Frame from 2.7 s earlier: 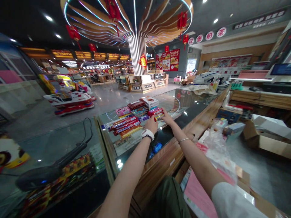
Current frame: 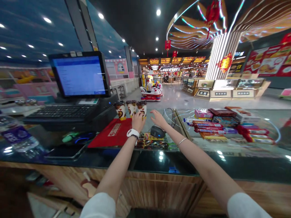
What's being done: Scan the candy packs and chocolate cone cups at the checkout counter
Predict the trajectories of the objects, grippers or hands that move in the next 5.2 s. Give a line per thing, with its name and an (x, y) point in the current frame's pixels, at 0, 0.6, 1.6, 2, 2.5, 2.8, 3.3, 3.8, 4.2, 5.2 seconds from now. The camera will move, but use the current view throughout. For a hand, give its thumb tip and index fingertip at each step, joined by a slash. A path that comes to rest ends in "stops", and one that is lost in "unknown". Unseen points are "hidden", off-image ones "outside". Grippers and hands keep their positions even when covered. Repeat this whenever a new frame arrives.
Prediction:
chocolate cone cup: (142, 108) (143, 111) (152, 111) (174, 110) (169, 116) (168, 118) (169, 115) (170, 118) (169, 117) (171, 118)
left hand: (143, 118)/(145, 115) (143, 122)/(143, 120) (154, 119)/(155, 119) (171, 120)/(173, 117) (163, 121)/(166, 109) (166, 124)/(169, 113) (159, 119)/(162, 110) (168, 123)/(169, 114) stops
right hand: (152, 118)/(148, 114) (148, 124)/(145, 122) (156, 118)/(157, 107) (171, 119)/(179, 105) (174, 122)/(172, 111) (174, 123)/(168, 114) (177, 121)/(178, 112) (169, 126)/(169, 118) (174, 124)/(172, 111) (176, 123)/(174, 113)

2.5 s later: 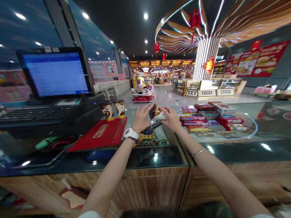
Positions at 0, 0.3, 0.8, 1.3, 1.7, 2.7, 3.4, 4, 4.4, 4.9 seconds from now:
chocolate cone cup: (157, 113) (156, 115) (157, 113) (157, 115) (156, 114) (158, 115) (154, 110) (153, 112) (148, 108) (147, 108)
black handheld barcode scanner: (150, 128) (150, 128) (150, 128) (150, 128) (150, 128) (150, 128) (150, 128) (150, 130) (153, 121) (158, 115)
left hand: (151, 118)/(153, 106) (153, 121)/(156, 110) (147, 117)/(149, 108) (155, 120)/(156, 111) (155, 119)/(156, 111) (155, 120)/(155, 112) (145, 118)/(146, 111) (143, 119)/(144, 113) (140, 116)/(140, 111) (141, 117)/(140, 112)
right hand: (162, 119)/(159, 107) (162, 120)/(155, 111) (165, 118)/(165, 108) (156, 122)/(156, 115) (161, 120)/(159, 108) (164, 119)/(161, 110) (163, 121)/(157, 116) (157, 133)/(150, 126) (156, 128)/(154, 120) (156, 116)/(160, 120)

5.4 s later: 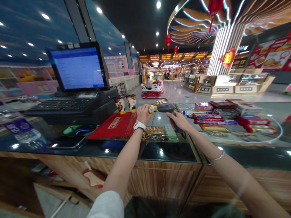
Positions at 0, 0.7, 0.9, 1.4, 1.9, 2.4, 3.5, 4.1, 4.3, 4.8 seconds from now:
chocolate cone cup: (157, 105) (158, 104) (157, 103) (160, 104) (164, 103) (194, 104) outside outside outside outside
black handheld barcode scanner: (168, 111) (168, 112) (164, 111) (163, 126) (161, 126) stops
left hand: (151, 112)/(151, 107) (151, 112)/(151, 107) (151, 112)/(151, 106) (152, 112)/(151, 106) (156, 111)/(155, 105) (181, 115)/(178, 108) (269, 139)/(277, 133) (273, 138)/(285, 135) (276, 141)/(283, 136) (276, 138)/(281, 128)
right hand: (165, 113)/(171, 118) (165, 115)/(170, 118) (165, 119)/(165, 117) (170, 128)/(161, 123) (171, 122)/(165, 114) (187, 112)/(190, 108) (286, 137)/(290, 138) (289, 146)/(282, 133) (288, 145)/(281, 133) (290, 142)/(290, 132)

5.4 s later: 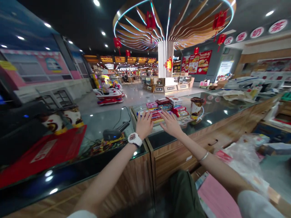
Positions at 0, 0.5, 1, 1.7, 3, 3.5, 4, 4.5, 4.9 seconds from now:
chocolate cone cup: (74, 116) (74, 116) (74, 116) (74, 122) (67, 119) (100, 111) (106, 114) stops
left hand: (153, 121)/(153, 113) (109, 127)/(107, 119) (76, 133)/(75, 126) (74, 137)/(77, 130) unknown
right hand: (161, 123)/(159, 113) (117, 132)/(115, 122) (83, 137)/(79, 127) (86, 131)/(87, 122) (82, 127)/(78, 116) (106, 129)/(106, 107) (113, 128)/(112, 109) (112, 127)/(113, 110) (112, 129)/(109, 112)

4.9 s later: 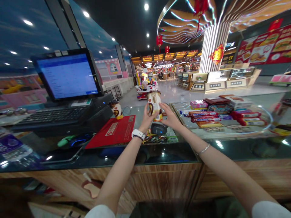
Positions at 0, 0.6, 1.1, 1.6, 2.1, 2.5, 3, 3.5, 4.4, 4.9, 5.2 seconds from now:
chocolate cone cup: (155, 105) (161, 107) (163, 111) (161, 110) (156, 109) (157, 109) (154, 110) (152, 111) (151, 112) (153, 109) (154, 109)
black handheld barcode scanner: (160, 128) (160, 128) (160, 128) (160, 128) (160, 128) (162, 122) (167, 112) (164, 115) (163, 112) (164, 125) (165, 126)
left hand: (158, 111)/(149, 102) (162, 117)/(158, 106) (158, 118)/(157, 108) (154, 117)/(153, 108) (150, 116)/(148, 109) (149, 116)/(148, 109) (148, 116)/(147, 110) stops
right hand: (158, 120)/(158, 103) (167, 115)/(156, 107) (167, 115)/(163, 105) (166, 115)/(161, 106) (168, 130)/(157, 125) (167, 126)/(160, 121) (166, 114)/(170, 118) (162, 118)/(169, 122) (163, 120)/(163, 116) (172, 126)/(161, 121) (174, 127)/(163, 123)

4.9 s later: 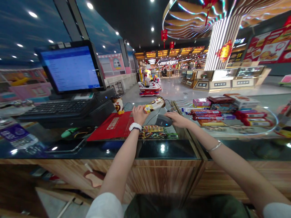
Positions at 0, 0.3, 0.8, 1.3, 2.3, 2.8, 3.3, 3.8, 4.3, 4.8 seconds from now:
chocolate cone cup: (155, 105) (155, 105) (160, 104) (182, 101) (259, 118) outside outside (284, 109) (280, 112) (280, 112)
left hand: (148, 112)/(146, 106) (149, 112)/(147, 106) (153, 112)/(151, 105) (171, 114)/(169, 104) (237, 137)/(244, 134) (256, 142)/(268, 137) (265, 145)/(268, 134) (259, 136)/(260, 127) (256, 134)/(254, 125) (227, 129)/(227, 118)
right hand: (172, 123)/(162, 118) (175, 123)/(164, 119) (172, 118)/(166, 110) (178, 109)/(180, 107) (246, 129)/(258, 117) (274, 141)/(267, 135) (274, 144)/(265, 132) (270, 137)/(259, 125) (268, 136)/(259, 124) (233, 130)/(230, 116)

